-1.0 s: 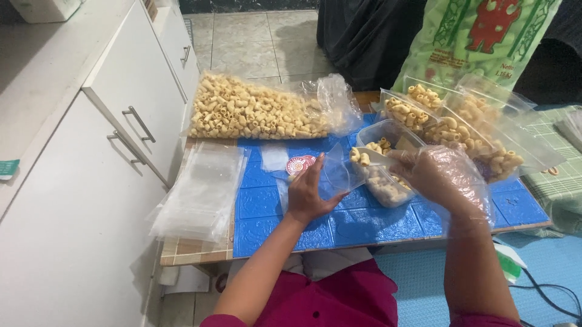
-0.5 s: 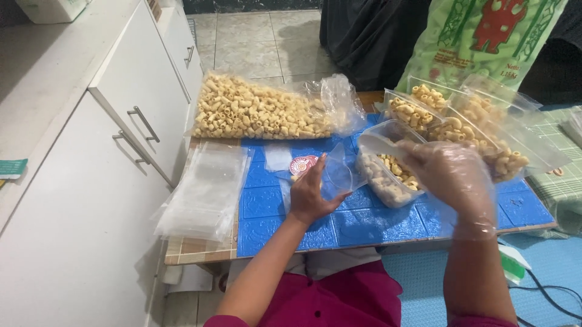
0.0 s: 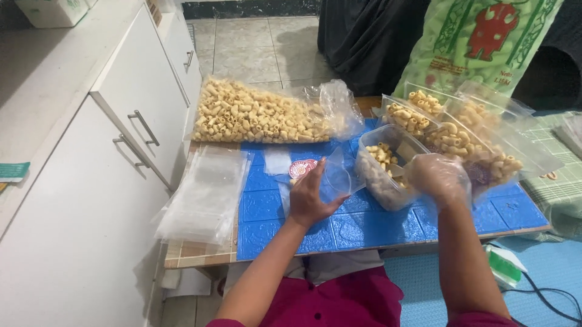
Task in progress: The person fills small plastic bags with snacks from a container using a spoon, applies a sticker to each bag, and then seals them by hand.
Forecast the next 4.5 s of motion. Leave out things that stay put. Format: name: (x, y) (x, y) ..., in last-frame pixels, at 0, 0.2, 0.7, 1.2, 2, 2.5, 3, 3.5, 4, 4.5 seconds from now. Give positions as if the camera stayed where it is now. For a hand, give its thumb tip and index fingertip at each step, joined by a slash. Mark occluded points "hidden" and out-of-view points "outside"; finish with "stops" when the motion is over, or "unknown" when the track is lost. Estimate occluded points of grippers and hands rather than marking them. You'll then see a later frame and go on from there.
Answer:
white plastic spoon: (400, 172) (398, 170) (392, 165) (391, 158) (388, 163) (386, 165) (389, 158) (394, 153) (362, 164) (358, 160)
right hand: (425, 168)/(423, 177) (408, 173)/(409, 178) (399, 173)/(399, 172) (408, 177)/(406, 168) (426, 162)/(432, 167) (394, 171)/(397, 173) (395, 162)/(396, 162) (406, 164)/(407, 162) (372, 174)/(395, 176) (376, 169)/(378, 169)

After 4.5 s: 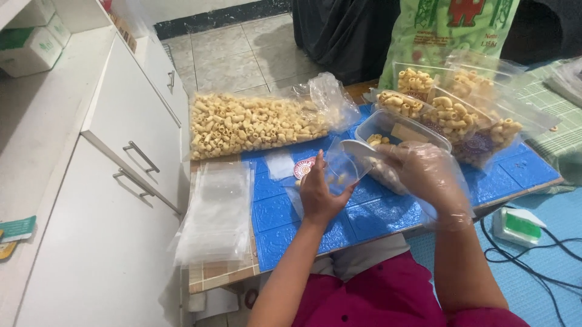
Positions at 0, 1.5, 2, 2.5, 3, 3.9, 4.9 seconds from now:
white plastic spoon: (366, 151) (393, 144) (398, 145) (368, 149) (368, 150) hidden (402, 150)
right hand: (386, 157)/(387, 156) (414, 147)/(407, 148) (408, 151)/(409, 139) (384, 160)/(384, 149) (383, 161)/(389, 153) (398, 163)/(403, 165) (413, 154)/(407, 148)

